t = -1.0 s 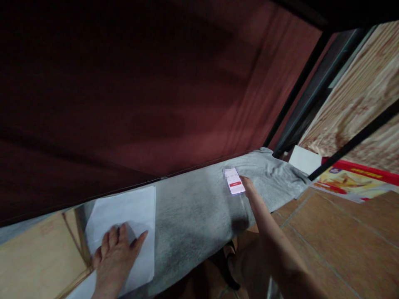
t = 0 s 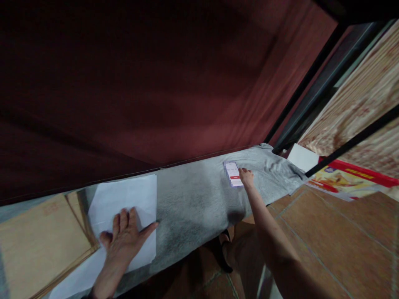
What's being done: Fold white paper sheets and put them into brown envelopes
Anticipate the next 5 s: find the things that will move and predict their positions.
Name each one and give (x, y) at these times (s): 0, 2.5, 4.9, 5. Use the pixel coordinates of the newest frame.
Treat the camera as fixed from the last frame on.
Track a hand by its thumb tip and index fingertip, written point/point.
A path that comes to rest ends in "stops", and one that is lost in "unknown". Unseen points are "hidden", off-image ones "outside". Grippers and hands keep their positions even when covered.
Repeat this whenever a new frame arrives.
stack of brown envelopes: (45, 244) hidden (100, 198) (100, 198)
white paper sheet: hidden hidden (148, 199) (160, 196)
stack of white paper: (118, 229) (80, 248) (140, 196) (140, 196)
right hand: (237, 169)/(235, 169) (147, 211)/(144, 205) (167, 190)/(166, 189) (178, 184)/(177, 184)

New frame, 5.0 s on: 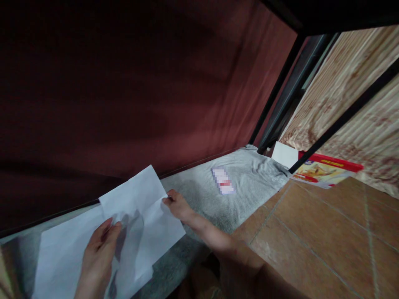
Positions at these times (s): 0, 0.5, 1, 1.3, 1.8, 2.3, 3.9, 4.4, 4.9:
white paper sheet: (142, 219) (175, 219) (181, 216) (180, 215) (168, 190) (174, 208) (180, 232) (175, 219) (172, 205)
left hand: (121, 223)/(115, 221) (153, 222)/(144, 217) (168, 222)/(151, 209) (159, 216)/(153, 212) (150, 207)/(146, 204) (140, 224)/(145, 219) (159, 271)/(174, 250) (152, 254)/(167, 238) (153, 231)/(151, 227)
right hand: (163, 202)/(163, 202) (192, 194)/(192, 195) (195, 194)/(197, 195) (194, 195)/(196, 195) (192, 180)/(196, 180) (196, 185)/(197, 185) (209, 228)/(198, 232) (206, 223)/(197, 224) (200, 204)/(201, 207)

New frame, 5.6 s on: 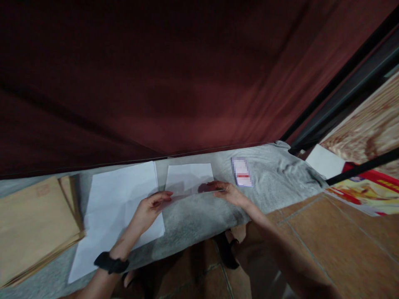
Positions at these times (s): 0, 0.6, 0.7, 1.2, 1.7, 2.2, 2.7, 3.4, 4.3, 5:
left hand: (170, 201)/(171, 201) (172, 204)/(173, 209) (172, 200)/(172, 203) (171, 195)/(167, 202) (173, 190)/(169, 196) (173, 186)/(170, 191) (173, 183)/(170, 186) (174, 179)/(171, 182) (174, 178)/(171, 180) (192, 185)/(191, 175)
right hand: (213, 194)/(207, 190) (214, 196)/(218, 204) (215, 194)/(218, 201) (215, 195)/(218, 201) (215, 191)/(216, 197) (213, 185)/(215, 189) (213, 182)/(216, 182) (208, 178)/(208, 175) (196, 182)/(204, 172) (197, 182)/(204, 172)

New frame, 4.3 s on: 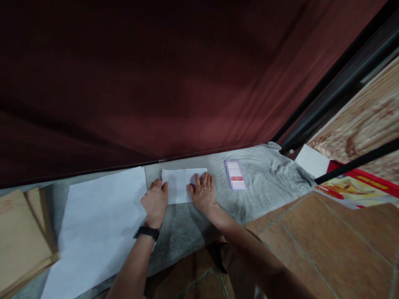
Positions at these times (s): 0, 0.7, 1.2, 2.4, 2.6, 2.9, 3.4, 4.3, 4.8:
left hand: (166, 184)/(162, 186) (185, 191)/(184, 180) (182, 194)/(183, 181) (173, 196)/(172, 182) (172, 197)/(172, 182) (174, 195)/(169, 181) (172, 195)/(165, 184) (184, 203)/(186, 191) (183, 202)/(182, 188)
right hand: (190, 186)/(197, 175) (190, 187)/(198, 176) (185, 186)/(184, 177) (176, 188)/(176, 178) (174, 190)/(174, 180) (182, 184)/(185, 173) (197, 181)/(202, 171) (189, 190)/(189, 179) (195, 190)/(196, 179)

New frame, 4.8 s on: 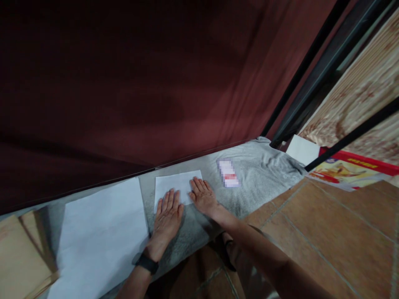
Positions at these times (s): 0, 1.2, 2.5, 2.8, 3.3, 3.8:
white paper sheet: (180, 189) (180, 186) (170, 188) (167, 185) (179, 197) (182, 199)
right hand: (191, 193)/(191, 182) (197, 182)/(197, 181) (197, 176)/(197, 173) (191, 181)/(191, 179) (202, 188)/(199, 185) (174, 209)/(177, 192)

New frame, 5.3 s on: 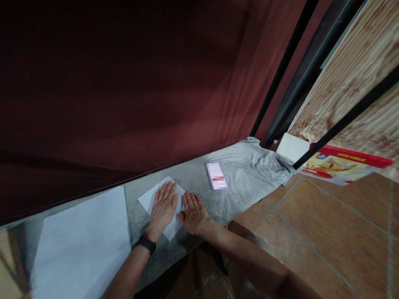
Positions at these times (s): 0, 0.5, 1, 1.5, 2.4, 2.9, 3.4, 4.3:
left hand: (174, 196)/(174, 185) (174, 201)/(177, 187) (163, 197)/(166, 185) (164, 196)/(163, 184) (165, 195)/(162, 184) (169, 194)/(166, 182) (175, 195)/(177, 185) (163, 199)/(159, 188)
right hand: (178, 215)/(182, 198) (173, 207)/(175, 193) (164, 210)/(167, 195) (167, 213)/(169, 197) (170, 216)/(174, 198) (171, 215)/(174, 198) (170, 218)/(173, 201) (179, 210)/(179, 197)

